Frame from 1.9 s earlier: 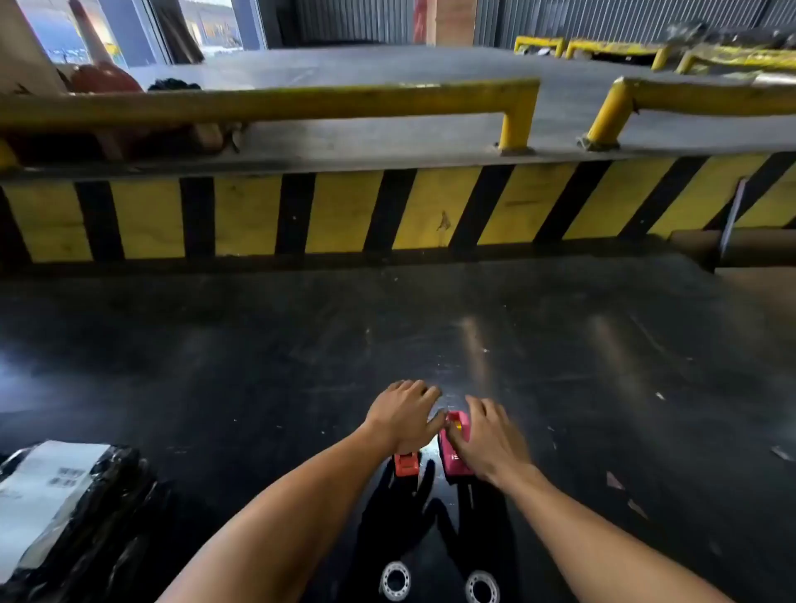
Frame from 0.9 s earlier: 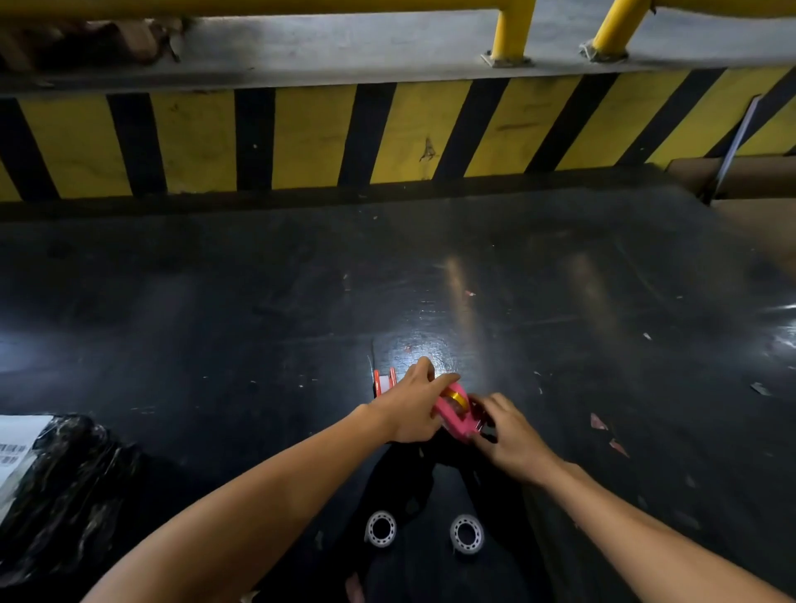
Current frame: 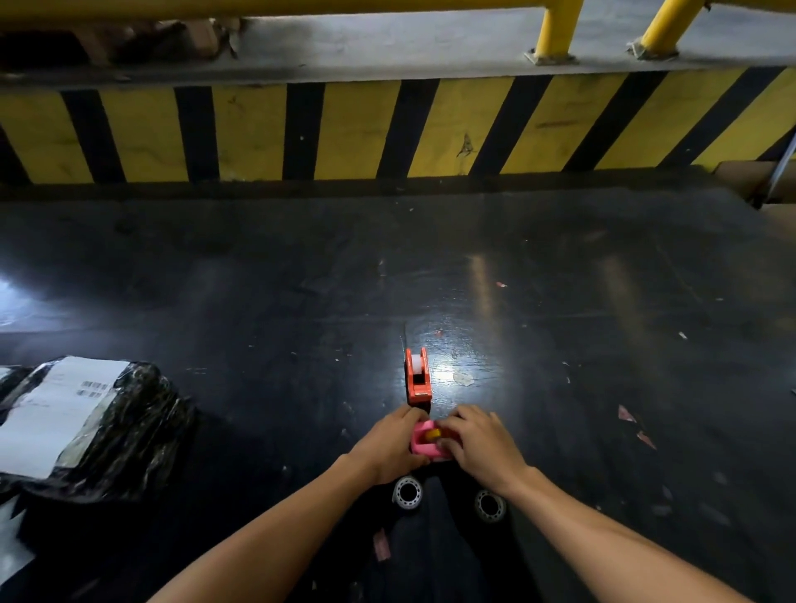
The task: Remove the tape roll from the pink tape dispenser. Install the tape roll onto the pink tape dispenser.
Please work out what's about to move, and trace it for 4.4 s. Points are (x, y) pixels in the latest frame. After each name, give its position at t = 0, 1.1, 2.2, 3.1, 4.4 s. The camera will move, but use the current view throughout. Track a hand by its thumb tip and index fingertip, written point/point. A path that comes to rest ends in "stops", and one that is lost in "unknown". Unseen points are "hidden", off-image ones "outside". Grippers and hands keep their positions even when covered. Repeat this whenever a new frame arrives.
yellowish tape roll: (433, 434) (471, 453) (534, 483) stops
clear tape roll: (490, 505) (490, 505) (476, 486) (449, 452) (440, 435)
left hand: (432, 457)/(429, 419) (470, 465)/(471, 446) (430, 470)/(432, 457) (444, 461)/(443, 445) (430, 455)/(432, 415)
right hand: (439, 436)/(435, 420) (483, 454)/(475, 462) (465, 493)/(470, 474) (459, 452)/(442, 442) (438, 439)/(438, 429)

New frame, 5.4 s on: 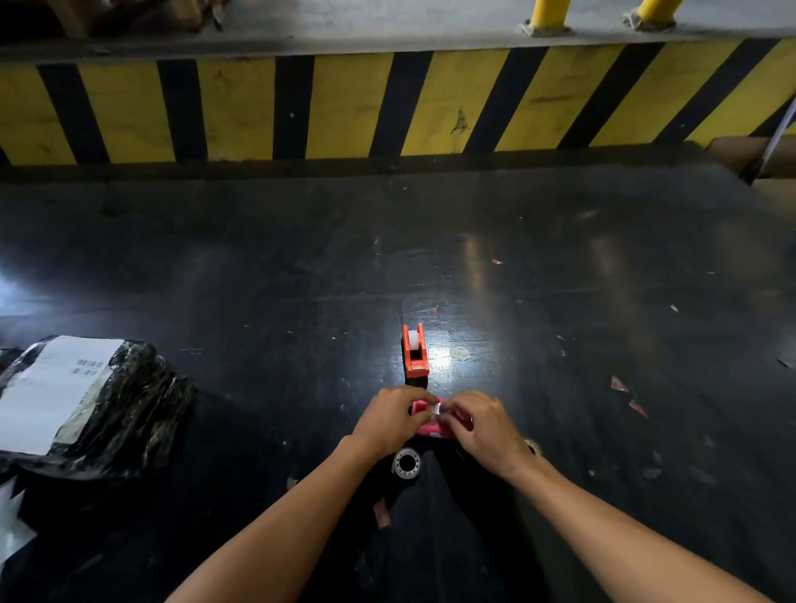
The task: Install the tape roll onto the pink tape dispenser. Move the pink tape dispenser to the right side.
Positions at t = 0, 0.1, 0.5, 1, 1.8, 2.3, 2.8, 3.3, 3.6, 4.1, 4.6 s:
pink tape dispenser: (439, 419) (441, 418) (438, 418) (445, 419) (445, 418) (445, 418) (478, 338) (486, 345) stops
clear tape roll: (437, 410) (441, 412) (438, 412) (443, 410) (438, 411) (441, 413) (483, 334) (487, 338) stops
left hand: (433, 413)/(438, 399) (434, 411)/(437, 399) (436, 411)/(439, 399) (433, 413)/(434, 397) (420, 415)/(432, 388) (381, 412)/(373, 382) (382, 413)/(373, 382) (382, 407)/(372, 373) (402, 357)/(400, 333) (408, 356)/(417, 341) (406, 360)/(415, 341)
right hand: (442, 417)/(441, 411) (456, 403)/(455, 396) (442, 404)/(450, 410) (490, 414)/(494, 422) (500, 407)/(488, 400) (456, 439)/(450, 399) (460, 350)/(486, 345) (458, 338)/(492, 318) (435, 342)/(434, 322) (447, 366)/(440, 345) (441, 354)/(443, 338)

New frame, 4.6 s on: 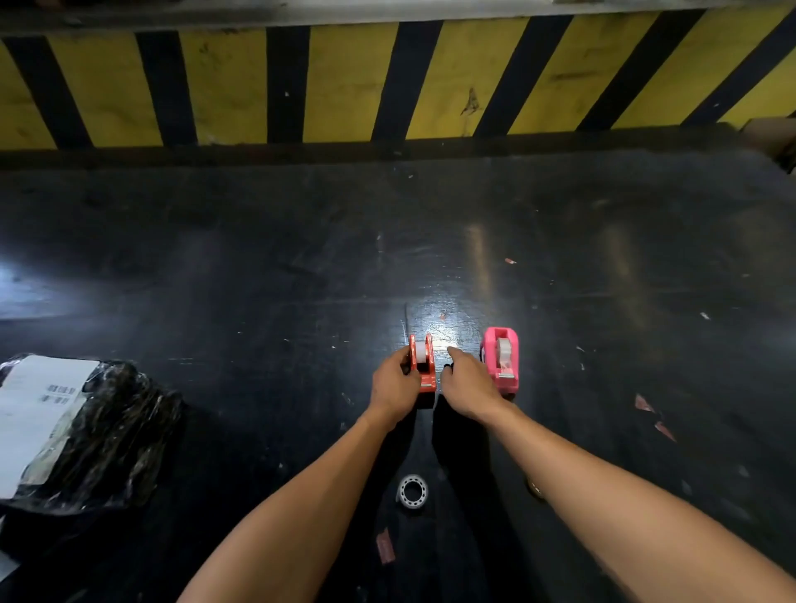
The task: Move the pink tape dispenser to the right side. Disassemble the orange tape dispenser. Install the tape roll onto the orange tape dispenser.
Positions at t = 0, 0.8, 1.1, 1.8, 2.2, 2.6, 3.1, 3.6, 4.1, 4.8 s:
orange tape dispenser body: (423, 366) (434, 410) (441, 414) (444, 437) (465, 428) (470, 433) (461, 448) (441, 479) (440, 476) (438, 470)
orange dispenser side cover: (413, 357) (416, 408) (415, 413) (396, 435) (382, 450) (365, 470) stops
clear tape roll: (412, 491) (412, 491) (412, 491) (412, 491) (412, 491) (412, 491) (411, 488) (415, 463) (416, 462) (430, 454)
nearly empty white tape roll: (422, 352) (431, 395) (437, 397) (424, 422) (411, 414) (414, 438) (409, 448) stops
left hand: (411, 375)/(421, 354) (425, 422)/(418, 376) (424, 425)/(418, 384) (415, 408)/(409, 392) (420, 420)/(410, 405) (414, 440)/(418, 417) (425, 505)/(404, 470) (427, 476)/(424, 438) (434, 480)/(438, 431) (434, 473)/(436, 426)
right hand: (449, 370)/(451, 350) (438, 415)/(435, 365) (442, 422)/(440, 374) (445, 448)/(437, 391) (466, 438)/(461, 385) (471, 444)/(468, 390) (465, 461)/(458, 407) (442, 492)/(427, 432) (445, 497)/(434, 432) (441, 484)/(434, 421)

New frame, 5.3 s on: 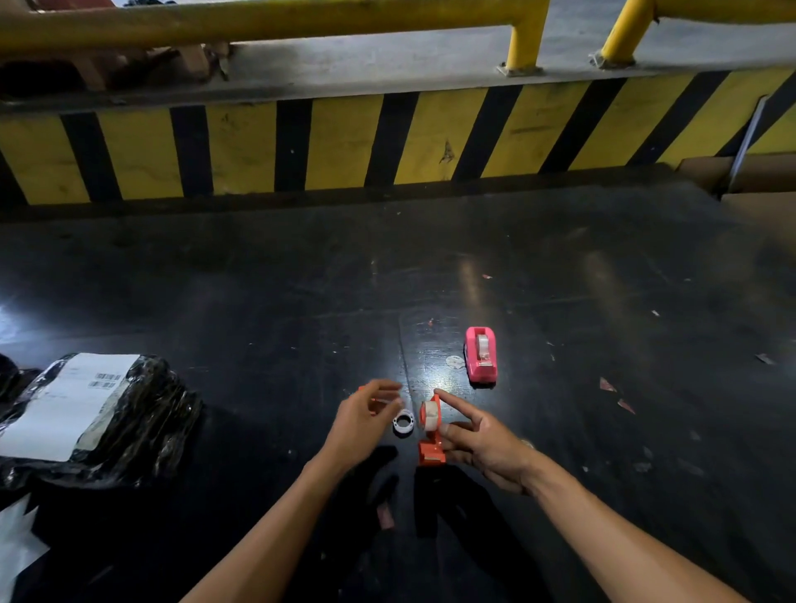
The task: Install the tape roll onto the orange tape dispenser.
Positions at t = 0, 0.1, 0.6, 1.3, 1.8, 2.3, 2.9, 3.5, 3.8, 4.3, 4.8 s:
orange tape dispenser body: (433, 434) (435, 431) (443, 431) (441, 433) (434, 434) (435, 437) (435, 454) (433, 467) (430, 467) (431, 468) (440, 466)
orange dispenser side cover: (369, 403) (369, 403) (380, 417) (417, 427) (420, 431) (421, 435) (427, 465) (428, 478) (424, 478) (429, 479) (436, 477)
clear tape roll: (430, 415) (433, 413) (441, 413) (439, 414) (434, 415) (432, 420) (426, 445) (425, 463) stops
left hand: (401, 403)/(402, 389) (379, 398)/(377, 375) (389, 417)/(381, 389) (422, 411)/(424, 390) (429, 410)/(429, 396) (422, 417)/(425, 401) (417, 470)/(406, 425) (427, 475)/(422, 445) stops
right hand: (436, 431)/(433, 394) (438, 430)/(435, 393) (448, 431)/(443, 393) (444, 427)/(440, 392) (441, 430)/(435, 392) (439, 431)/(432, 395) (446, 473)/(435, 434) (430, 455)/(431, 443) (426, 452)/(438, 455) (442, 448)/(442, 450) (474, 451)/(467, 450)

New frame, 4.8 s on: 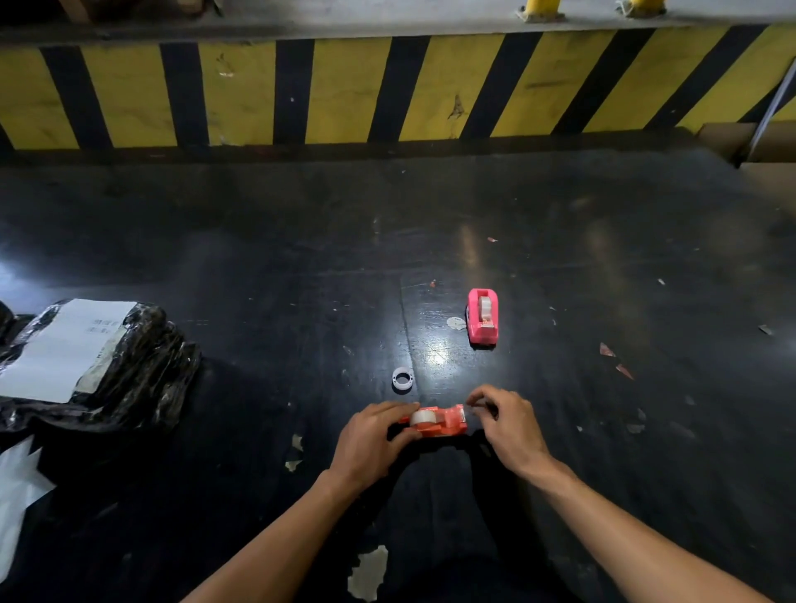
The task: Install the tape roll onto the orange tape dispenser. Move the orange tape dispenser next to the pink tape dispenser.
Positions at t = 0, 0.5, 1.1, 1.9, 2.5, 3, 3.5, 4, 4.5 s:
orange tape dispenser body: (438, 421) (438, 421) (437, 420) (441, 413) (440, 310) (436, 312) stops
orange dispenser side cover: (434, 430) (434, 430) (434, 428) (434, 420) (434, 311) (430, 310) (430, 318) stops
yellowish tape roll: (519, 411) (519, 411) (519, 411) (519, 411) hidden hidden (509, 413) (391, 363) (389, 321)
clear tape roll: (424, 418) (423, 418) (423, 417) (435, 405) (442, 303) (437, 306) stops
nearly empty white tape roll: (402, 379) (402, 379) (402, 379) (402, 379) (402, 379) (402, 379) (403, 379) (354, 346) (358, 325)
left hand: (420, 428)/(417, 400) (420, 429)/(417, 401) (420, 430)/(416, 401) (400, 396)/(386, 364) (400, 393)/(386, 368) (401, 393)/(388, 367) (409, 387)/(407, 365) (360, 350)/(354, 336) (363, 328)/(354, 313)
right hand: (473, 408)/(465, 406) (479, 419)/(464, 413) (485, 448)/(457, 438) (454, 431)/(447, 401) (427, 327)/(447, 316) (425, 315)/(449, 314) (506, 427)/(510, 404) (395, 373)/(384, 359) (408, 325)/(395, 312)

